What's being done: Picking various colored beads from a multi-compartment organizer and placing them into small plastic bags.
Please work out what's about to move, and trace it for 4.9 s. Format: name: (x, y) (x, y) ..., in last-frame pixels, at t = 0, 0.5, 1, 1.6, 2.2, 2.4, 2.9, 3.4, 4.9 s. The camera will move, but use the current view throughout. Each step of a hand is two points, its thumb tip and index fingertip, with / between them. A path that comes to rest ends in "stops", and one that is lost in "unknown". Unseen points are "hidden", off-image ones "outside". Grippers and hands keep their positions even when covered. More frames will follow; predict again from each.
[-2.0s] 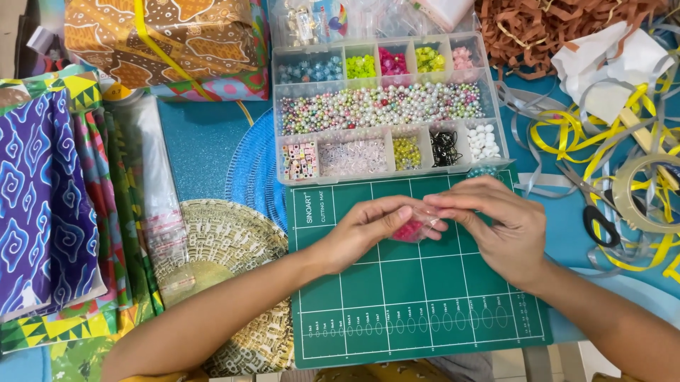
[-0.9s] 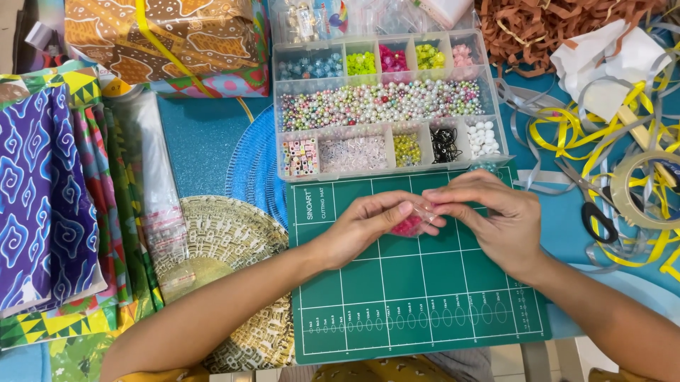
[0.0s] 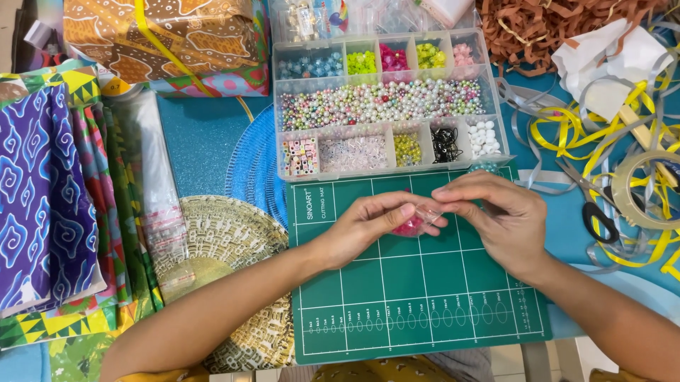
small plastic bag of pink beads: (413, 222) (412, 221) (413, 221) (412, 222) (413, 222) (413, 222) (416, 223) (388, 188) (403, 224)
left hand: (414, 206)/(441, 205) (414, 206)/(437, 204) (415, 206)/(437, 204) (415, 205)/(438, 204) (417, 206)/(438, 204) (413, 208)/(436, 206) (418, 210)/(440, 204) (379, 167)/(417, 167) (383, 185)/(405, 181)
right hand: (445, 205)/(439, 195) (444, 201)/(428, 195) (443, 204)/(427, 203) (439, 204)/(426, 181) (437, 207)/(430, 173) (440, 205)/(431, 170) (446, 209)/(427, 173) (449, 189)/(438, 177) (415, 239)/(410, 227)

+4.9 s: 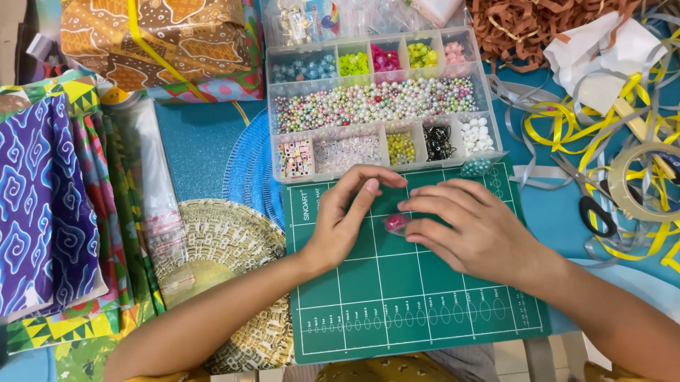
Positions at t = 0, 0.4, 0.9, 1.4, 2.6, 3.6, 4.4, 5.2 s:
left hand: (375, 184)/(397, 180) (396, 199)/(410, 181) (414, 231)/(422, 218) (419, 239)/(425, 221) (403, 205)/(429, 202) (405, 210)/(433, 210) stops
right hand: (410, 237)/(404, 226) (423, 220)/(429, 213) (427, 221)/(418, 204) (431, 220)/(420, 212) (427, 216)/(416, 211) (395, 42)/(386, 51) (375, 57)/(393, 81) (383, 71)/(380, 69)

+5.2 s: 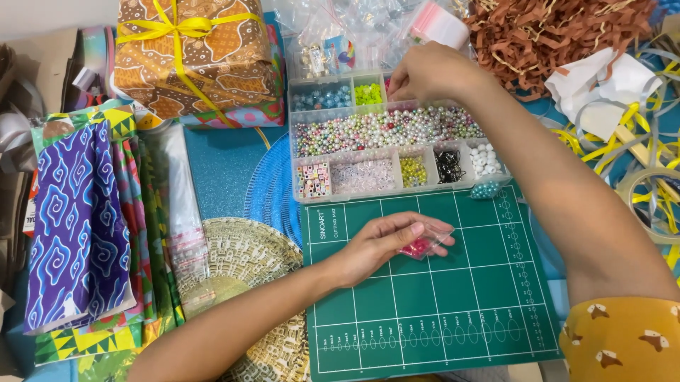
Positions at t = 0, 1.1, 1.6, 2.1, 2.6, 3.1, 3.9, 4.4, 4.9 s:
right hand: (397, 100)/(393, 98) (395, 106)/(392, 104) (396, 97)/(395, 96) (414, 152)/(406, 146) (461, 216)/(432, 215) (448, 226)/(434, 210) (450, 227)/(443, 206) (450, 224)/(438, 206) (445, 223)/(433, 195)

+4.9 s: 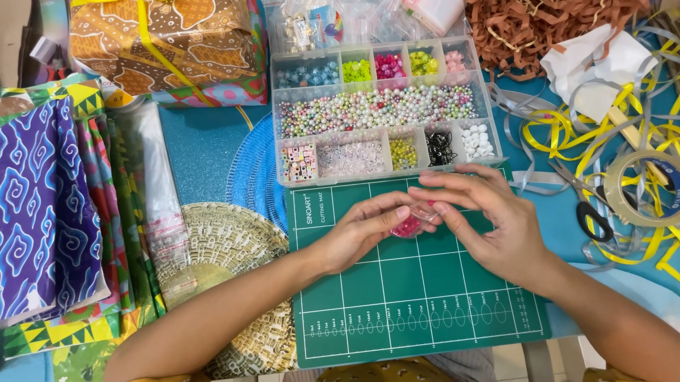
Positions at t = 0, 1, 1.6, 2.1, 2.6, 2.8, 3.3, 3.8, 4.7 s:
right hand: (438, 207)/(426, 178) (392, 54)/(395, 64) (384, 65)/(394, 81) (393, 68)/(392, 70) (392, 76)/(391, 75) (387, 79)/(388, 73) (448, 193)/(445, 188) (447, 216)/(437, 210) (441, 214)/(437, 200)

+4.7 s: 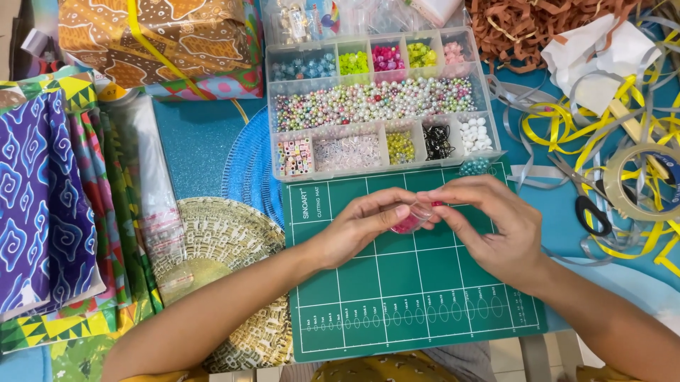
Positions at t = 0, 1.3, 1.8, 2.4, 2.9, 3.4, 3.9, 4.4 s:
small plastic bag of pink beads: (408, 220) (409, 219) (406, 217) (433, 203) (491, 180) (481, 175) (483, 172) (485, 170)
left hand: (404, 212)/(430, 204) (405, 211)/(431, 204) (400, 204)/(423, 199) (423, 241)/(437, 210) (419, 230)/(434, 215) (419, 231)/(434, 217) (415, 206)/(425, 199) (329, 14)/outside
right hand: (437, 209)/(433, 195) (439, 209)/(422, 184) (423, 217)/(423, 196) (458, 199)/(459, 186) (514, 175)/(509, 172) (502, 173)/(509, 157) (450, 192)/(448, 176) (409, 251)/(404, 248)

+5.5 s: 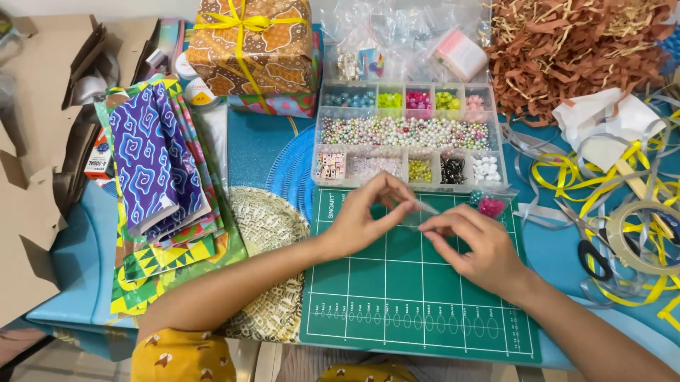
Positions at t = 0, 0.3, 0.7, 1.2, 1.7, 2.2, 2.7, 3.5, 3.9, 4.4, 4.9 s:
small empty clear plastic bag: (416, 213) (403, 211) (410, 239) (409, 237) (408, 236) (406, 241) (407, 250) (401, 241) (400, 242) (398, 244) (392, 253)
left hand: (411, 207)/(411, 196) (404, 204)/(408, 189) (418, 234)/(418, 221) (413, 234)/(408, 231) (413, 229)/(414, 228) (414, 233)/(412, 227) (412, 233)/(432, 222) (406, 228)/(426, 237) (406, 223)/(429, 232) (406, 222)/(430, 233) (405, 236)/(428, 248)
right hand: (427, 233)/(422, 227) (426, 227)/(422, 215) (428, 235)/(432, 220) (423, 233)/(422, 220) (430, 230)/(426, 216) (426, 234)/(422, 225) (425, 235)/(424, 228) (404, 196)/(394, 180) (326, 191)/(324, 159) (338, 190)/(321, 167) (339, 192)/(323, 173)

